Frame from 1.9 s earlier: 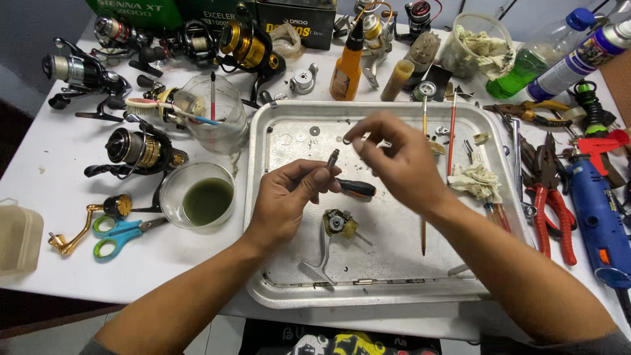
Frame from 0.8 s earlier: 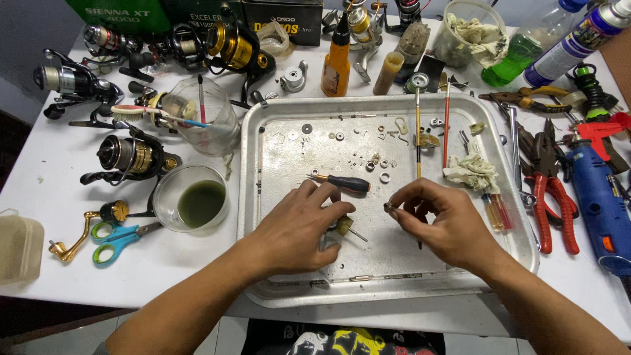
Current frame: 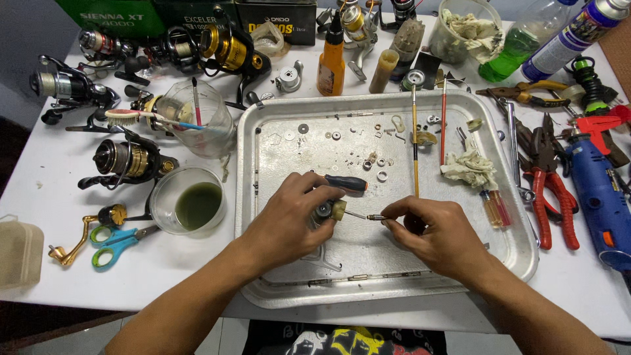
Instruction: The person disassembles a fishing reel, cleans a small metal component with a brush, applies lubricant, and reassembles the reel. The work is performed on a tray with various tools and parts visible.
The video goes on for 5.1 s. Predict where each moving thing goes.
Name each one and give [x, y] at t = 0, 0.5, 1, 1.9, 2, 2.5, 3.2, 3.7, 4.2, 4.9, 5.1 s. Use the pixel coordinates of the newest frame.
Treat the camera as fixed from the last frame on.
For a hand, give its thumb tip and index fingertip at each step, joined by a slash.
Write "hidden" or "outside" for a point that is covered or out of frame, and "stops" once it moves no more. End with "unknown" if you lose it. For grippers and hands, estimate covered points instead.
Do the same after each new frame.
silver fishing reel body with shaft: [326, 210] [327, 209] [333, 211] [332, 209] [332, 209] [341, 200] [343, 210] [344, 214] [347, 219] stops
small metal pinion gear: [377, 217] [374, 218] [368, 217] [364, 214] [362, 214] [368, 207] [366, 210] [367, 216] hidden hidden hidden
left hand: [332, 218]/[343, 196] [332, 218]/[342, 195] [334, 218]/[347, 194] [336, 218]/[347, 193] [338, 218]/[347, 193] [341, 208]/[358, 181] [353, 220]/[359, 192] [353, 224]/[361, 197] [355, 227]/[365, 200] stops
right hand: [388, 222]/[383, 215] [388, 226]/[379, 218] [377, 229]/[370, 219] [374, 209]/[365, 231] [371, 210]/[362, 232] [374, 215]/[372, 210] [377, 205]/[369, 214] [370, 220]/[369, 219] stops

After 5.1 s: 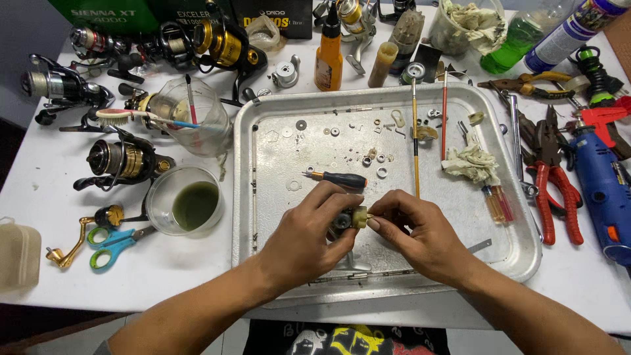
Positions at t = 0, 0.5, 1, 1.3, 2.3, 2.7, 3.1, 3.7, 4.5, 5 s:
silver fishing reel body with shaft: [346, 220] [348, 223] [348, 225] [349, 224] [356, 222] stops
left hand: [353, 226]/[363, 199] [357, 229]/[367, 203] [357, 229]/[367, 205] [361, 233]/[368, 202] [342, 215]/[358, 197] [346, 217]/[361, 197] stops
right hand: [370, 221]/[367, 218] [374, 220]/[368, 219] [373, 224]/[365, 220] [376, 218]/[369, 223] [385, 216]/[378, 220] [388, 216]/[381, 221] [392, 213]/[382, 223] [389, 215]/[384, 218] [392, 209]/[384, 229] [393, 213]/[382, 225]

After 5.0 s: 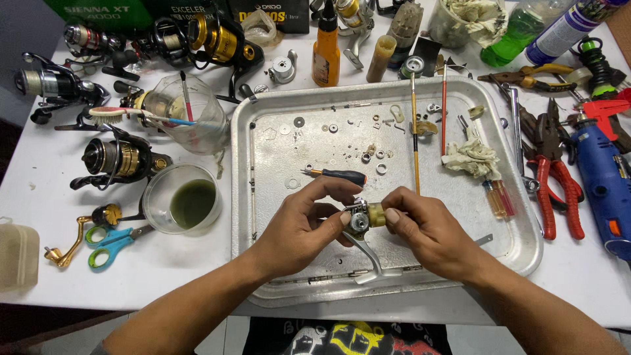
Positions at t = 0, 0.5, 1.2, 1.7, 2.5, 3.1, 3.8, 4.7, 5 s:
right hand: [392, 210]/[382, 221] [391, 211]/[380, 220] [393, 208]/[386, 224] [395, 208]/[383, 225] [395, 209]/[385, 224] [392, 210]/[385, 228] stops

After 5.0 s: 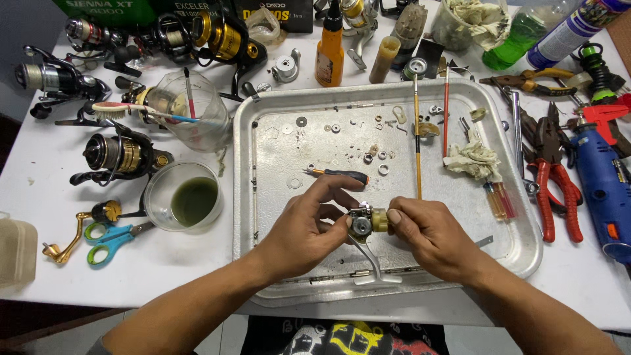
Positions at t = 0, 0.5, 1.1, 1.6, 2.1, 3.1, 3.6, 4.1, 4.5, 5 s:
silver fishing reel body with shaft: [362, 225] [362, 223] [363, 226] [363, 225] [364, 223] [366, 228] [365, 225] [358, 230] [360, 234] [363, 238]
left hand: [347, 220]/[359, 183] [350, 218]/[361, 183] [350, 218]/[361, 186] [349, 217]/[362, 187] [348, 220]/[364, 195] [350, 225]/[365, 212] [367, 240]/[368, 207] [372, 240]/[370, 210] [374, 243]/[372, 216] [373, 245]/[372, 224]
right hand: [395, 208]/[391, 232] [396, 216]/[388, 220] [396, 210]/[392, 234] [398, 211]/[392, 237] [409, 219]/[395, 218] [398, 224]/[403, 244] [397, 229]/[393, 228] [385, 236]/[384, 230] [387, 235]/[389, 232] [390, 242]/[394, 257]

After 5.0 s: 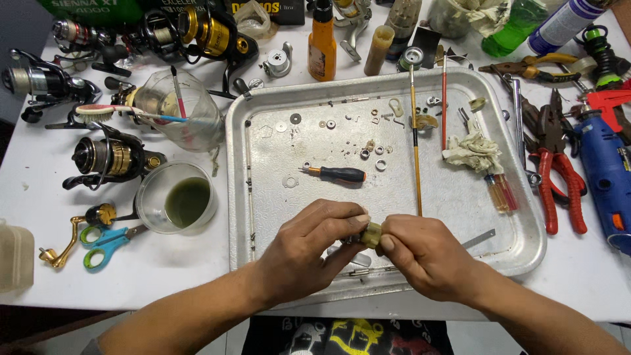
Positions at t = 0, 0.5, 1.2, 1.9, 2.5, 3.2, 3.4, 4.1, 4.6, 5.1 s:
silver fishing reel body with shaft: [356, 236] [348, 220] [345, 218] [327, 193] [357, 220] [255, 142] [258, 148] [269, 154] [285, 161] [288, 163]
left hand: [366, 243]/[364, 222] [362, 230]/[356, 200] [359, 229]/[352, 197] [339, 193]/[332, 175] [349, 202]/[362, 193] [222, 124]/[244, 99] [230, 130]/[252, 106] [244, 135]/[268, 114] [274, 155]/[284, 123] [298, 173]/[287, 123]
right hand: [384, 240]/[389, 254] [381, 216]/[374, 219] [378, 223]/[377, 212] [375, 226]/[365, 204] [414, 179]/[398, 155] [358, 197]/[355, 184] [342, 160]/[341, 152] [334, 161]/[334, 154] [313, 158]/[317, 152] [300, 163]/[304, 158]

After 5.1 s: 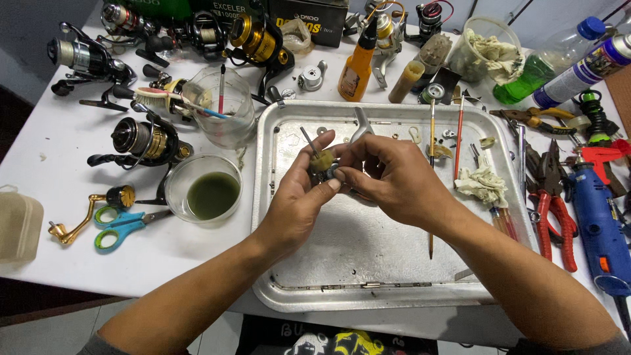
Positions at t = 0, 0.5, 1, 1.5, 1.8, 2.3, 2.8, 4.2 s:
thin red paintbrush: [459, 136] [459, 136] [459, 136] [459, 136] [459, 136] [459, 135] [456, 140] [462, 45]
left hand: [335, 182]/[329, 135] [336, 180]/[331, 136] [336, 182]/[335, 137] [332, 184]/[339, 149] [325, 182]/[335, 147] [324, 172]/[336, 144] [326, 187]/[336, 145] [330, 191]/[337, 146]
right hand: [342, 172]/[346, 169] [344, 173]/[346, 169] [349, 175]/[350, 169] [343, 178]/[351, 163] [375, 153]/[383, 148] [463, 125]/[470, 121] [461, 131]/[466, 122] [444, 55]/[436, 53]

